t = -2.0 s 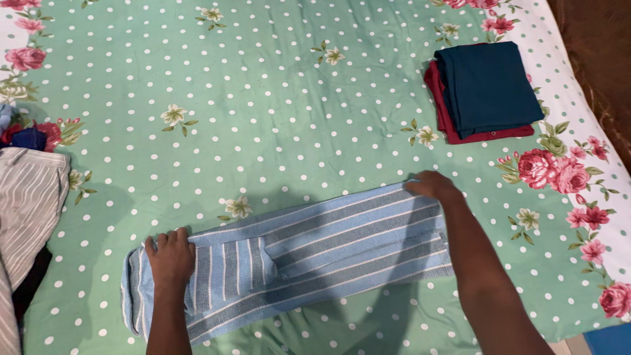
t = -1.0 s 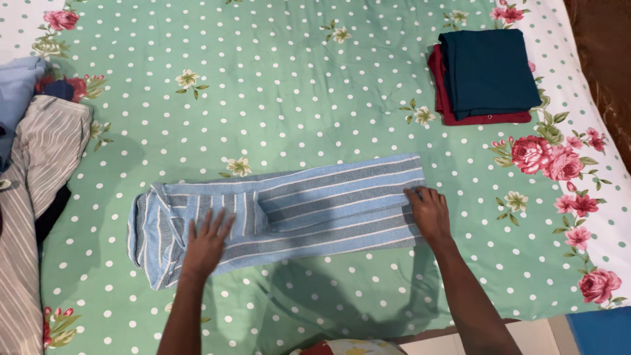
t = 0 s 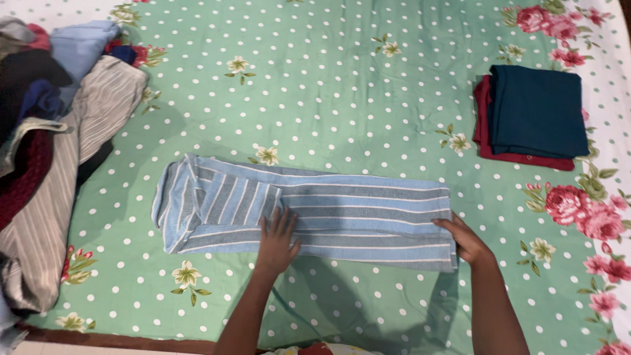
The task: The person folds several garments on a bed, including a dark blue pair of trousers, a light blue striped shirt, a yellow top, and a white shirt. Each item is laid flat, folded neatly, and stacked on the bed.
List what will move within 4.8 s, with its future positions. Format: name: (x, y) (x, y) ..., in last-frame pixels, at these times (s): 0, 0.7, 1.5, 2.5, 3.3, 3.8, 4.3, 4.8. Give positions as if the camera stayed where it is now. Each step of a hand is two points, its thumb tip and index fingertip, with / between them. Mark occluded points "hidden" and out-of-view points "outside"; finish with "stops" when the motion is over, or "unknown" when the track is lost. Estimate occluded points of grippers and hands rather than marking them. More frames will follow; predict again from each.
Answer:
light blue striped shirt: (304, 215) (257, 197) (255, 199) (255, 201) (194, 189) (200, 196) (191, 195) (178, 185)
left hand: (301, 241)/(294, 213) (268, 195)/(279, 195) (296, 190)/(286, 183) (282, 215)/(271, 192) (226, 220)/(234, 200) (159, 209)/(173, 203) (140, 224)/(130, 202) (161, 207)/(167, 191)
right hand: (435, 220)/(434, 209) (283, 207)/(291, 180) (310, 227)/(310, 206) (339, 204)/(342, 200) (177, 184)/(201, 164) (152, 191)/(163, 177) (213, 193)/(246, 184) (166, 203)/(190, 169)

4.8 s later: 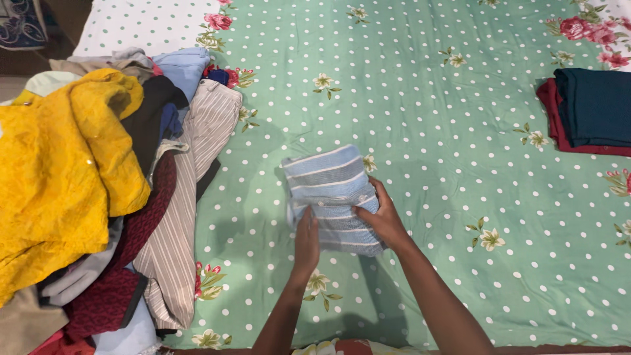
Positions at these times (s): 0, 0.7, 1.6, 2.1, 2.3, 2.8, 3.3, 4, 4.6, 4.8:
light blue striped shirt: (332, 198) (328, 219) (328, 217) (327, 217) (321, 218) (343, 250) (445, 251) (540, 118) (522, 98) (522, 98)
left hand: (315, 221)/(310, 207) (272, 244)/(265, 235) (295, 213)/(279, 207) (287, 206)/(278, 205) (290, 226)/(278, 226) (311, 252)/(305, 246) (411, 253)/(399, 243) (522, 117)/(505, 111) (485, 170)/(480, 163) (486, 171)/(481, 166)
right hand: (353, 211)/(364, 178) (348, 261)/(344, 239) (366, 187)/(363, 182) (360, 193)/(368, 191) (357, 210)/(366, 206) (378, 251)/(383, 237) (492, 249)/(490, 234) (584, 121)/(578, 116) (607, 163)/(582, 166) (622, 141)/(597, 142)

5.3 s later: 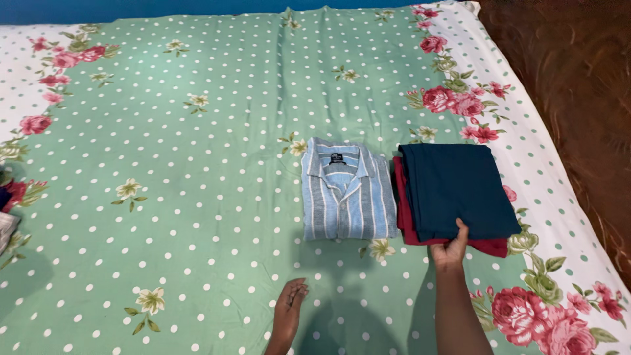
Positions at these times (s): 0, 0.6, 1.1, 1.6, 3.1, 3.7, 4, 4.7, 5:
left hand: (302, 290)/(305, 280) (282, 350)/(284, 334) outside outside outside outside outside outside outside
right hand: (458, 219)/(452, 210) (392, 351)/(385, 344) outside outside outside outside outside outside/(234, 354) outside

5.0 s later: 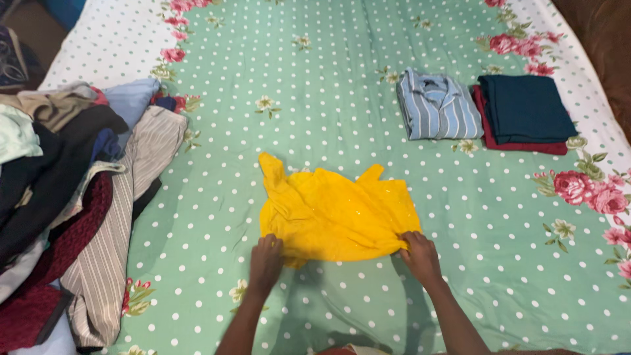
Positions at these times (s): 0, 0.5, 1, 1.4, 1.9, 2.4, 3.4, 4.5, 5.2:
yellow top: (337, 217) (336, 191) (331, 163) (332, 227) (328, 232) (329, 240) (329, 234) (325, 223) (328, 220)
left hand: (283, 252)/(282, 238) (283, 211)/(274, 192) (263, 188)/(260, 175) (282, 283)/(273, 262) (291, 239)/(289, 234) (251, 312)/(242, 289) (291, 202)/(292, 200) (282, 231)/(274, 214) (251, 209)/(242, 204)
right hand: (403, 247)/(402, 232) (411, 202)/(410, 195) (419, 191)/(413, 176) (413, 268)/(409, 258) (396, 249)/(407, 241) (410, 261)/(415, 258) (367, 208)/(365, 190) (411, 227)/(409, 221) (414, 185)/(412, 181)

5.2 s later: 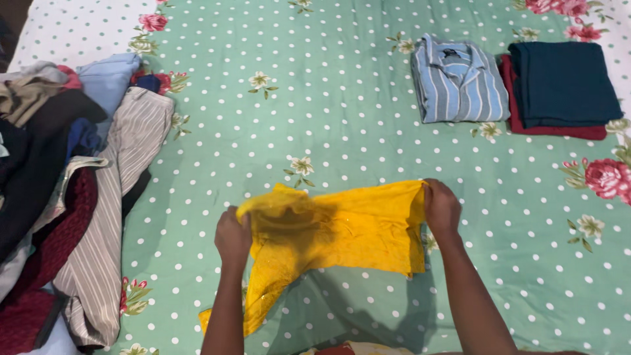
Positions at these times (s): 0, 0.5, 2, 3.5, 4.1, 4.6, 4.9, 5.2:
yellow top: (330, 232) (337, 200) (327, 219) (330, 219) (326, 225) (329, 214) (328, 212) (323, 211)
left hand: (247, 213)/(238, 207) (287, 141)/(265, 115) (264, 287)/(266, 283) (267, 291)/(269, 273) (269, 275)/(265, 263) (267, 267)/(262, 251) (263, 258)/(258, 249) (259, 240)/(251, 239)
right hand: (427, 188)/(425, 182) (413, 159)/(421, 149) (332, 298)/(336, 309) (346, 284)/(340, 281) (383, 229)/(376, 219) (345, 203)/(353, 184) (343, 200)/(349, 188) (344, 173)/(350, 164)

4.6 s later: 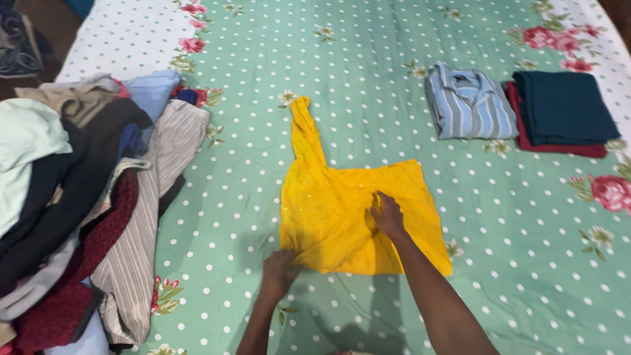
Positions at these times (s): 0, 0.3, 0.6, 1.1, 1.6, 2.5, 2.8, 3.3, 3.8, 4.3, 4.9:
yellow top: (357, 219) (356, 217) (354, 215) (355, 207) (354, 195) (363, 214) (364, 218) (363, 214) (362, 225) (366, 196) (364, 185)
left hand: (300, 268)/(295, 253) (297, 258)/(293, 250) (295, 240)/(287, 239) (296, 149)/(293, 151) (302, 119)/(302, 116) (301, 180)/(314, 181) (298, 177)/(305, 178) (314, 254)/(307, 230) (303, 272)/(307, 252) (297, 221)/(291, 211) (297, 175)/(283, 164)
right hand: (370, 210)/(377, 193) (368, 208)/(372, 197) (371, 181)/(377, 172) (345, 184)/(342, 173) (337, 171)/(333, 168) (400, 201)/(387, 198) (396, 233)/(390, 231) (394, 275)/(399, 245) (447, 275)/(441, 261) (453, 207)/(450, 204) (428, 156)/(430, 154)

